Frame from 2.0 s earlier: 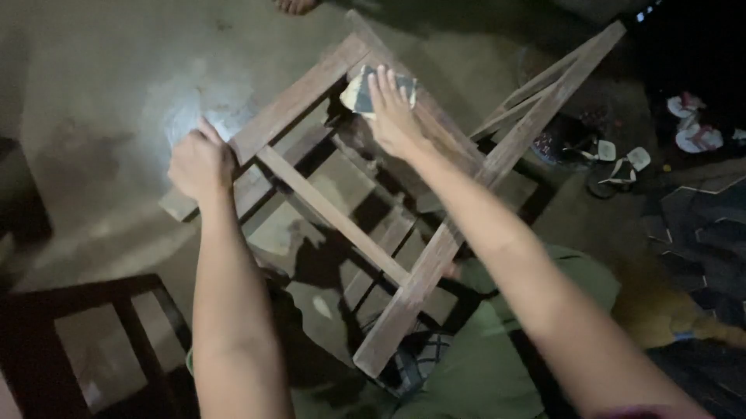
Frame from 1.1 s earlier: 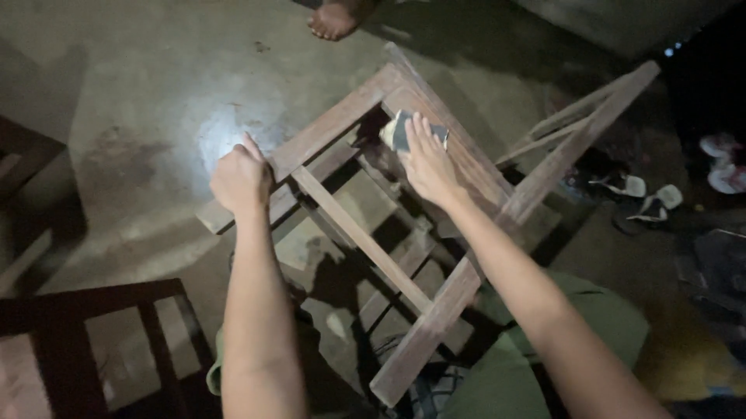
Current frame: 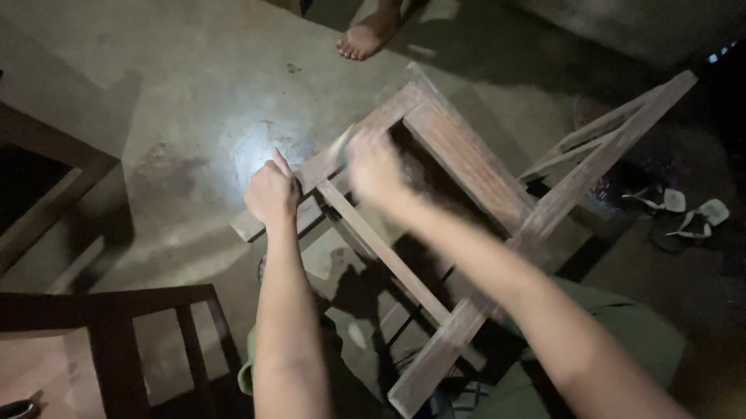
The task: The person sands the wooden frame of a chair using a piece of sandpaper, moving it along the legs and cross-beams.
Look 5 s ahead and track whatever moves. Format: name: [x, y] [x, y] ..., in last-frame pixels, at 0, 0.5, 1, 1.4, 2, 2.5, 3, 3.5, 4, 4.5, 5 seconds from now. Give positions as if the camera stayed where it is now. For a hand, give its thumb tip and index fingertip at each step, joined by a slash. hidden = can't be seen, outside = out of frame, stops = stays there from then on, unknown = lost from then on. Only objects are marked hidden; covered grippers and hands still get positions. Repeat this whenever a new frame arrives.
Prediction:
bare wooden chair: [466, 165] [466, 167] [466, 170] [465, 170] [466, 164] [472, 168] [475, 167] [473, 164] [476, 181] [486, 181] [469, 183]
dark sandpaper sheet: [356, 145] [353, 137] [395, 130] [362, 174] [382, 155] [396, 145] [396, 114] [406, 93] [603, 168] [589, 194] [569, 179]
left hand: [278, 153]/[283, 180] [278, 159]/[283, 181] [279, 156]/[284, 181] [282, 158]/[284, 183] [280, 155]/[287, 180] [282, 156]/[288, 180] [284, 157]/[284, 180] [282, 153]/[283, 176] [328, 193]/[324, 173] [437, 349]/[441, 297] [416, 370]/[427, 303]
right hand: [354, 161]/[355, 139] [364, 145]/[353, 132] [403, 142]/[377, 130] [343, 196]/[324, 179] [366, 166]/[350, 155] [379, 149]/[370, 135] [389, 117]/[391, 110] [397, 86]/[399, 87] [606, 137]/[606, 151] [620, 183]/[611, 189] [597, 163]/[575, 167]

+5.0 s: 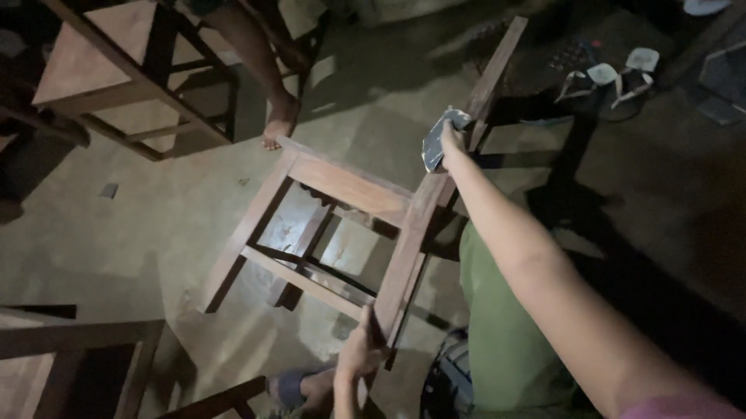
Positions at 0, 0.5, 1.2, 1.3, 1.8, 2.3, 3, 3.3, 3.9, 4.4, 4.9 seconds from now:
bare wooden chair: [352, 193] [306, 193] [301, 213] [297, 202] [296, 187] [291, 184] stops
dark sandpaper sheet: [443, 140] [418, 188] [437, 221] [385, 241] [440, 213] [506, 167] [439, 208] [532, 148] [482, 177] [487, 176] [444, 199]
left hand: [381, 354]/[369, 298] [266, 345]/[259, 306] [313, 266]/[298, 260] [327, 246]/[307, 242] [312, 208]/[287, 220] stops
right hand: [448, 117]/[443, 128] [402, 173]/[419, 177] [432, 246]/[428, 233] [376, 262]/[354, 239] [413, 231]/[410, 207] [497, 189]/[474, 169] [425, 225]/[419, 205] [525, 164]/[521, 135] [460, 184]/[452, 164] [460, 183]/[461, 155] [429, 218]/[430, 193]

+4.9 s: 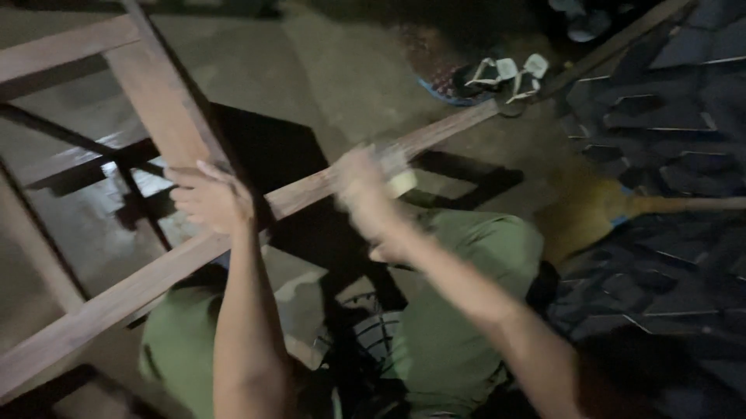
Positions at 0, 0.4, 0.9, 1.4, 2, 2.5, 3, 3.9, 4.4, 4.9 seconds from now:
bare wooden chair: [166, 119] [198, 154] stops
dark sandpaper sheet: [382, 172] [365, 178] [221, 257] [171, 285] [235, 232] [230, 250] [222, 254] [49, 373] [24, 394] [13, 388]
left hand: [196, 162]/[163, 176] [354, 201]/[345, 169] [256, 239]/[227, 227] [180, 283]/[175, 254] [274, 221]/[228, 202] [265, 243]/[217, 225] [249, 254]/[210, 239] [78, 326]/[7, 362] [61, 343]/outside [33, 339]/outside
right hand: [362, 191]/[367, 163] [346, 161]/[365, 156] [435, 108]/[447, 76] [448, 106]/[463, 72] [416, 117]/[432, 77] [401, 122]/[411, 85] [417, 118]/[421, 87] [367, 166]/[360, 128] unknown

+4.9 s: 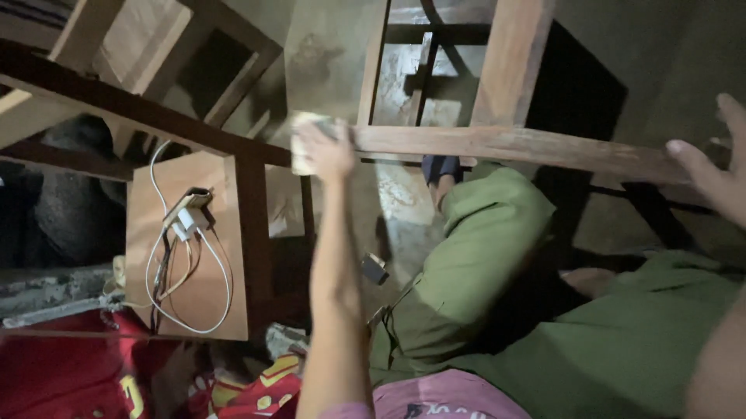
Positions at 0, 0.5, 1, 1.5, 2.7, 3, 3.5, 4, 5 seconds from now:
dark sandpaper sheet: [315, 140] [353, 145] [363, 125] [355, 125] [322, 133] [457, 146] [475, 130] [550, 135] [590, 147]
left hand: [339, 118]/[301, 123] [368, 147]/[354, 127] [395, 131]/[369, 104] [385, 138]/[364, 106] [355, 127]/[332, 111] [472, 170]/[461, 131] [474, 160]/[487, 122] [549, 166]/[554, 119] [592, 188]/[628, 148]
right hand: [671, 143]/[725, 94] [697, 152]/outside [683, 153]/[736, 108] [603, 173]/[633, 134] [613, 152]/[654, 107] [629, 159]/[668, 115] [656, 163]/[688, 125] outside outside

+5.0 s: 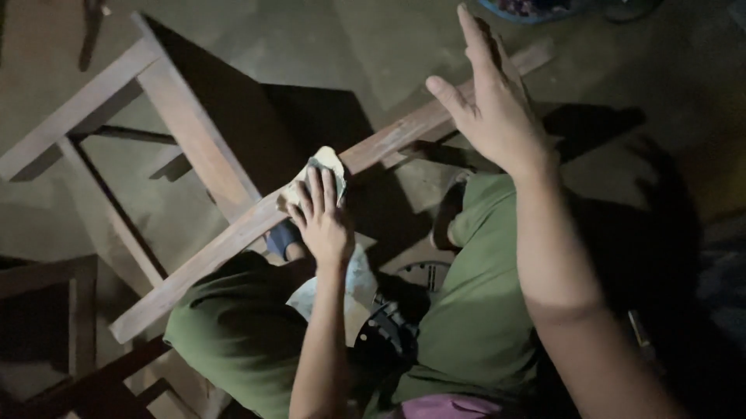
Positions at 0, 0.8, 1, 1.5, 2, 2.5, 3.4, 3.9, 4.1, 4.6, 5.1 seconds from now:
dark sandpaper sheet: [315, 183] [358, 128] [460, 63] [471, 119] [528, 72] [541, 53] [499, 90] [541, 58] [448, 133] [410, 162] [433, 196]
left hand: [346, 202]/[334, 166] [329, 120]/[332, 122] [228, 130]/[233, 118] [242, 169]/[230, 153] [227, 184]/[216, 171] [247, 179]/[240, 167] [272, 174]/[260, 163] [283, 169]/[272, 161] [286, 171]/[272, 160] [242, 195]/[233, 184] [227, 302]/[231, 294]
right hand: [426, 76]/[459, 4] [342, 123]/[361, 102] [446, 85]/[442, 73] [461, 136]/[430, 117] [508, 107]/[506, 73] [529, 88]/[508, 53] [496, 108]/[486, 75] [519, 88]/[518, 49] [456, 150]/[442, 110] [428, 175]/[416, 143] [428, 172]/[434, 169]

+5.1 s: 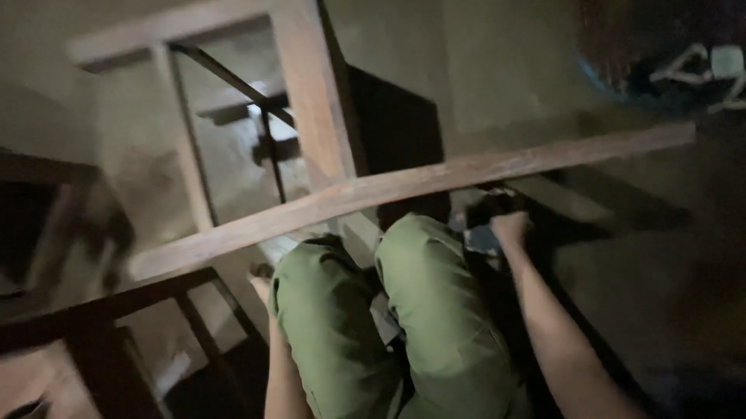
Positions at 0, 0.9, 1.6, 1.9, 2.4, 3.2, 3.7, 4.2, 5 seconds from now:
bare wooden chair: [315, 99] [331, 115] [361, 159] [357, 134] [331, 106] [345, 134] [343, 121] [344, 126] [347, 120]
dark sandpaper sheet: [487, 230] [472, 222] [528, 223] [503, 164] [475, 120] [634, 96] [657, 65] [654, 82] [628, 7]
left hand: [244, 267]/[248, 261] [355, 246]/[346, 236] [370, 172]/[349, 163] [360, 113]/[345, 116] [334, 78]/[304, 77] [333, 110]/[305, 97] [340, 99]/[319, 74] [332, 100]/[309, 79] [356, 41]/[308, 9]
right hand: [491, 206]/[498, 205] [463, 182]/[487, 173] [508, 192]/[543, 204] [485, 135]/[515, 144] [455, 95]/[486, 97] [655, 41]/[663, 51] [614, 77]/[638, 37] [629, 84]/[639, 55] [603, 31]/outside

